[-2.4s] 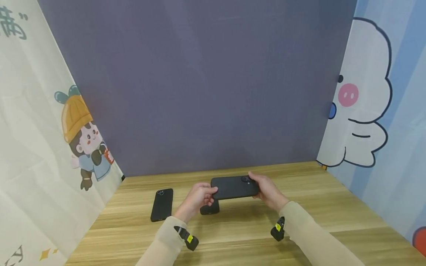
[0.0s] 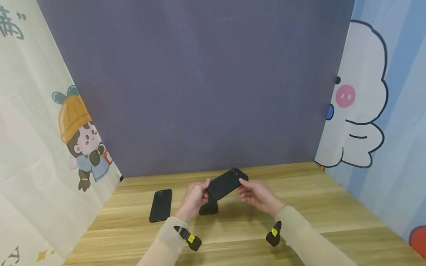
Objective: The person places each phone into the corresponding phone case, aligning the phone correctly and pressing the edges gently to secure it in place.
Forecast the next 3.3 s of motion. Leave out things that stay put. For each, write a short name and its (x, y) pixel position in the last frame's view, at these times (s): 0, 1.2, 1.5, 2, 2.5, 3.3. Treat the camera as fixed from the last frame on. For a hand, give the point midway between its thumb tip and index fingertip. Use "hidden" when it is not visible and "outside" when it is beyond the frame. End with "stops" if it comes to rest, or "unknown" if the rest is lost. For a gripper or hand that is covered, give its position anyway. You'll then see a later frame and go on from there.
black phone in a black case: (226, 184) (226, 192) (224, 194) (220, 195) (209, 195) (187, 197)
left hand: (212, 185) (228, 195) (231, 199) (224, 200) (213, 201) (194, 203)
right hand: (241, 186) (236, 192) (234, 193) (233, 194) (239, 194) (249, 194)

